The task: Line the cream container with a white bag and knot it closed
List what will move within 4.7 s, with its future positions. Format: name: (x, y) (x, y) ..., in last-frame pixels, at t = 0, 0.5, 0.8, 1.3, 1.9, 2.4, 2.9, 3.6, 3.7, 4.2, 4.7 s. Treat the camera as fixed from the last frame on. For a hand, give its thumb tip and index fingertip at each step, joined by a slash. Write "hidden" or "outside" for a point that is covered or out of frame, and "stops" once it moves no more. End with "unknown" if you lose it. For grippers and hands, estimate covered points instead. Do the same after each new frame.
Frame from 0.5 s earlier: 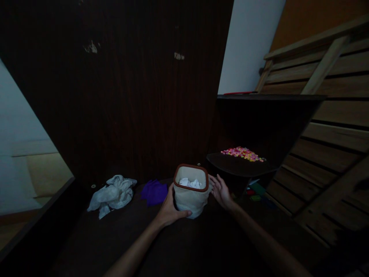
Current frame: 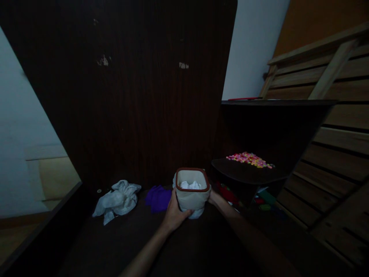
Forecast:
cream container: (192, 193) (187, 183) stops
brown rim ring: (192, 180) (187, 171) stops
white plastic bag: (192, 199) (187, 187) stops
left hand: (191, 211)/(180, 185) (188, 196)/(173, 179) (189, 204)/(170, 182) (152, 236)/(154, 217) (148, 266)/(154, 234) (147, 268)/(153, 236) unknown

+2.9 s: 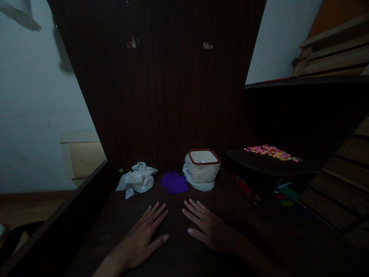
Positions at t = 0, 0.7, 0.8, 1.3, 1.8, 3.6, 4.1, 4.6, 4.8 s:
cream container: (202, 169) (202, 169) (202, 169) (202, 169) (202, 169) (164, 218) (158, 231) (161, 232) (161, 233)
brown rim ring: (204, 157) (204, 157) (204, 157) (204, 157) (204, 157) (165, 201) (159, 213) (162, 214) (160, 215)
white plastic bag: (201, 174) (201, 174) (201, 174) (201, 174) (201, 174) (164, 224) (157, 239) (160, 240) (159, 243)

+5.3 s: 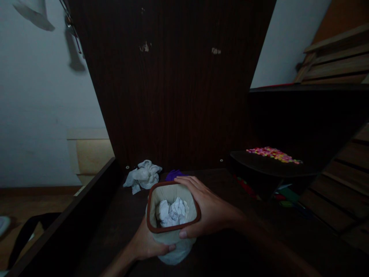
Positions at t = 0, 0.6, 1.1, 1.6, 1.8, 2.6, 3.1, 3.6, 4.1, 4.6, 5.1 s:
brown rim ring: (173, 206) (174, 206) (195, 168) (224, 198) (228, 214) (232, 219) stops
white plastic bag: (172, 229) (173, 231) (176, 229) (176, 228) (178, 227) (188, 250) (188, 250) (188, 250) (175, 235) (188, 227) (182, 228)
left hand: (173, 245)/(161, 192) (175, 245)/(168, 197) (175, 248)/(170, 203) (172, 247)/(167, 203) (172, 246)/(166, 202) unknown
right hand: (182, 241)/(173, 182) (183, 240)/(173, 185) (199, 191)/(197, 156) (228, 216)/(220, 188) (240, 241)/(223, 204) (221, 232)/(216, 221) outside (206, 194)/(199, 177) (199, 215)/(191, 212) (211, 192)/(211, 202) (222, 176)/(219, 187)

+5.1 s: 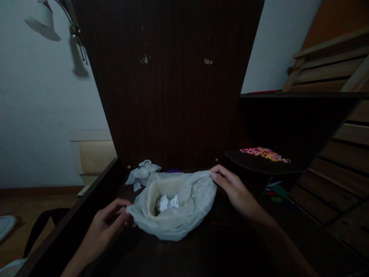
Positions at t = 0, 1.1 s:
white plastic bag: (174, 207) (166, 185)
left hand: (132, 209)/(133, 212) (137, 176)/(133, 185)
right hand: (210, 172)/(209, 181) (195, 160)/(198, 173)

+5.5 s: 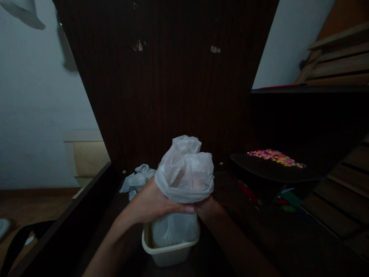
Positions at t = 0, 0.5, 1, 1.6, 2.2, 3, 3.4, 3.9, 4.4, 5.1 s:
white plastic bag: (182, 189) (194, 188) (198, 193) (188, 190) (181, 195) (183, 206) (200, 222) (193, 227) (193, 230) (187, 229)
left hand: (193, 206)/(190, 178) (184, 204)/(189, 214) (189, 211)/(195, 208) (186, 188)/(191, 177) (188, 177)/(187, 160) (175, 183)/(181, 177) (186, 194)/(176, 211) (196, 196)/(175, 200) (206, 201)/(182, 196) (182, 212)/(188, 213)

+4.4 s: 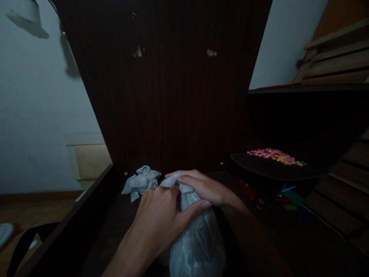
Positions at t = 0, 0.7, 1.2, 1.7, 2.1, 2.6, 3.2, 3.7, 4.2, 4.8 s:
white plastic bag: (193, 227) (188, 226) (189, 223) (185, 228) (181, 228) (179, 225) (184, 220) (182, 219) (184, 222) (182, 218)
left hand: (205, 198)/(183, 195) (182, 210)/(188, 210) (189, 210)/(187, 193) (176, 204)/(185, 200) (175, 200)/(183, 197) (177, 196)/(183, 196) (185, 195)/(183, 188) (172, 200)/(175, 205) (182, 209)/(184, 209) (176, 215)/(183, 195)
right hand: (175, 176)/(164, 184) (179, 180)/(172, 174) (184, 178)/(173, 176) (182, 181)/(176, 184) (182, 182)/(177, 181) (183, 178)/(179, 180) (181, 173)/(177, 174) (182, 169)/(179, 173) (180, 178)/(177, 179) (180, 188)/(181, 181)

